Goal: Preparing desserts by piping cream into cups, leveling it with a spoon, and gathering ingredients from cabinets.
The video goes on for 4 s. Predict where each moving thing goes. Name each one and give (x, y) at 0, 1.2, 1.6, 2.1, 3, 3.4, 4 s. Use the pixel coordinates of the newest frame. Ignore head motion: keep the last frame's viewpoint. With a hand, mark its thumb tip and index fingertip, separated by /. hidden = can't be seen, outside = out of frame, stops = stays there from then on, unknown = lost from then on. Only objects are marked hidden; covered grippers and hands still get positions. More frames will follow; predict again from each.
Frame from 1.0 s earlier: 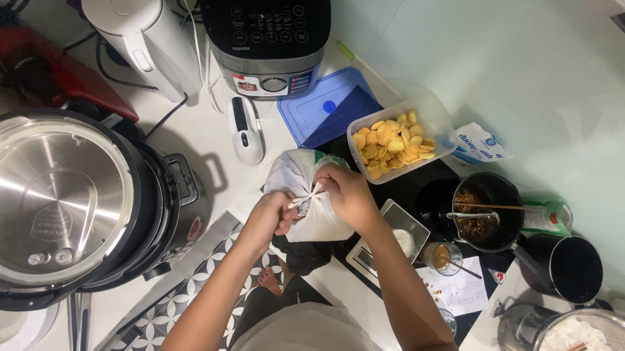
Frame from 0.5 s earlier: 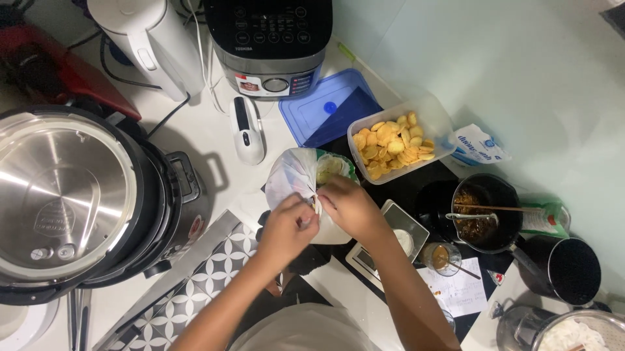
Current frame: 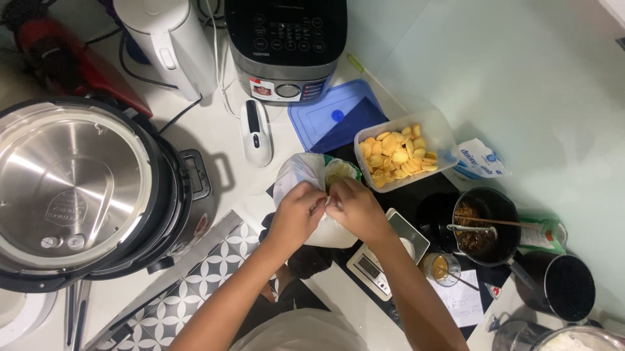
white plastic bag of ingredients: (316, 200) (321, 196) (322, 194) (326, 195) (331, 195) (327, 190) (317, 191)
colorful printed packet: hidden hidden hidden hidden (316, 188) (292, 166) (270, 180)
left hand: (322, 203)/(324, 195) (328, 198)/(330, 189) (328, 196)/(327, 191) (317, 217)/(312, 215) (304, 211)/(312, 164) (285, 164)/(274, 164) (282, 218)/(288, 196)
right hand: (330, 201)/(336, 195) (333, 190)/(336, 187) (336, 191)/(337, 190) (343, 185)/(344, 181) (328, 249)/(329, 242) (345, 209)/(352, 190) (345, 232)/(339, 220)

